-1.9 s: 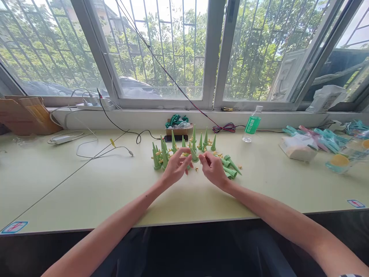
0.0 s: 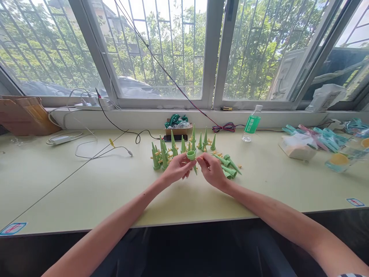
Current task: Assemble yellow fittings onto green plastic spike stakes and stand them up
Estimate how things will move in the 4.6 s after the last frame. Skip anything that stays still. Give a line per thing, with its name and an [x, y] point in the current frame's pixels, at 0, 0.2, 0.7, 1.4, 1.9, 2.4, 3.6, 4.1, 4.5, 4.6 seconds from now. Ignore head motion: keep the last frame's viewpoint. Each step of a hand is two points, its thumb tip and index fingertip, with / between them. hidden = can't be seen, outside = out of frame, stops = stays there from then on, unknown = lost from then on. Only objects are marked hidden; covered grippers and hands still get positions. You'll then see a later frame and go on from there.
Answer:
left hand: [198, 163]/[194, 164] [197, 163]/[195, 165] [195, 161]/[192, 168] [191, 159]/[192, 168] [187, 151]/[192, 168] [189, 153]/[194, 166] [188, 152]/[188, 171] [196, 165]/[190, 168] [195, 161]/[191, 165] [192, 156]/[190, 167]

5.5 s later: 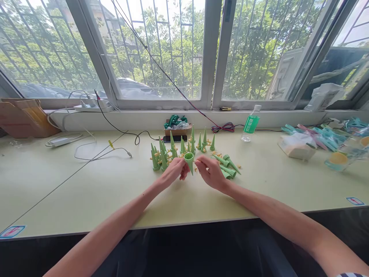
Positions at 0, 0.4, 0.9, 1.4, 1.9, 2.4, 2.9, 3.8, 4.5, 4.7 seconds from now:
left hand: [189, 160]/[187, 173] [190, 161]/[191, 178] [191, 159]/[192, 173] [190, 157]/[192, 177] [191, 159]/[190, 169] [192, 160]/[185, 164] [192, 160]/[188, 162] [192, 162]/[193, 162] [193, 161]/[192, 153] [193, 161]/[191, 149]

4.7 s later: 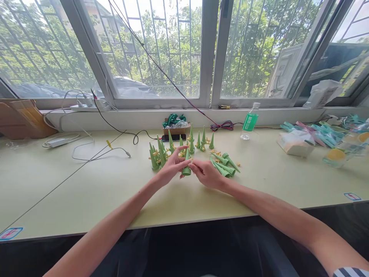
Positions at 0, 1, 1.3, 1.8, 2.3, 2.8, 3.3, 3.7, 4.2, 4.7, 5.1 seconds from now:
green plastic spike stake: [187, 165] [188, 166] [191, 163] [191, 161] [191, 166] [189, 167] [190, 164] [194, 155] [190, 162] stops
left hand: [191, 160]/[190, 148] [190, 155]/[197, 161] [188, 156]/[198, 163] [190, 158]/[186, 178] [187, 153]/[189, 179] [188, 155]/[192, 177] [191, 156]/[192, 174] [195, 162]/[193, 156] [193, 161]/[185, 169] [191, 158]/[187, 165] [196, 168]/[194, 168]
right hand: [191, 166]/[197, 173] [194, 163]/[196, 170] [196, 160]/[198, 168] [196, 159]/[197, 167] [195, 160]/[198, 169] [194, 163]/[197, 171] [194, 160]/[197, 168] [199, 154]/[202, 164] [195, 160]/[200, 170] [196, 158]/[200, 169] [198, 154]/[202, 168]

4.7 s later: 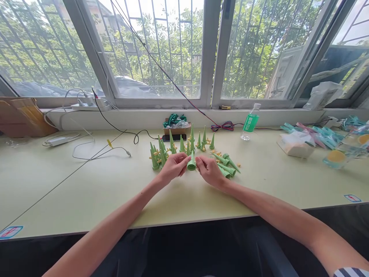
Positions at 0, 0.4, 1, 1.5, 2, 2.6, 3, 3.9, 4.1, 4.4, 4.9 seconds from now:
left hand: [192, 158]/[187, 165] [197, 168]/[195, 168] [195, 163]/[192, 175] [193, 157]/[194, 172] [193, 157]/[190, 158] [194, 162]/[193, 160] [196, 165]/[186, 169] [193, 165]/[188, 169] [193, 164]/[190, 169] [193, 162]/[190, 169] [193, 159]/[188, 171]
right hand: [196, 158]/[200, 169] [199, 154]/[203, 168] [197, 159]/[200, 169] [196, 160]/[199, 168] [198, 155]/[200, 165] [198, 154]/[207, 163] [195, 159]/[203, 167] [191, 163]/[197, 171] [192, 163]/[197, 171] [192, 164]/[198, 172] [192, 165]/[198, 174]

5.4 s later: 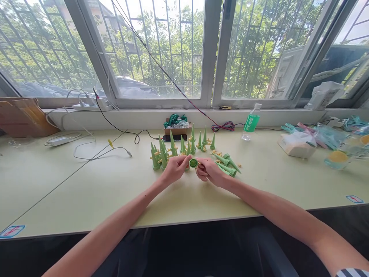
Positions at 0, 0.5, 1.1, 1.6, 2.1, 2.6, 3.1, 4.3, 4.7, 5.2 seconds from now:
green plastic spike stake: [193, 163] [196, 165] [196, 165] [195, 165] [194, 162] [193, 160] [192, 159] [192, 157] [195, 154] [198, 154]
left hand: [191, 157]/[185, 169] [196, 168]/[186, 171] [196, 169]/[186, 172] [195, 167]/[185, 171] [194, 162]/[186, 170] [191, 157]/[185, 169] [189, 152]/[186, 167] [188, 152]/[188, 166] [198, 169]/[191, 168] [194, 164]/[193, 165]
right hand: [195, 158]/[204, 167] [195, 159]/[205, 167] [194, 159]/[204, 168] [195, 157]/[201, 168] [196, 157]/[200, 167] [196, 156]/[199, 166] [197, 155]/[199, 166] [198, 152]/[197, 162] [203, 148]/[200, 157] [206, 146]/[203, 159]

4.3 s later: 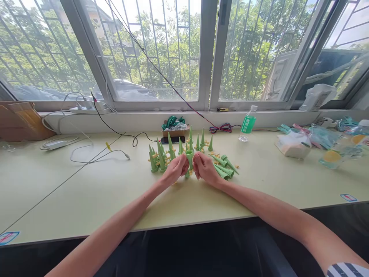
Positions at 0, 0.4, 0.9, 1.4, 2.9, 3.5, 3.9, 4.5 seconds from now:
green plastic spike stake: [190, 158] [194, 156] [196, 156] [192, 168] stops
left hand: [186, 154]/[186, 168] [196, 171]/[190, 170] [192, 166]/[191, 167] [193, 161]/[192, 162] [194, 162]/[189, 164] stops
right hand: [196, 154]/[195, 164] [201, 150]/[198, 159] [204, 148]/[202, 161] [194, 157]/[199, 169] stops

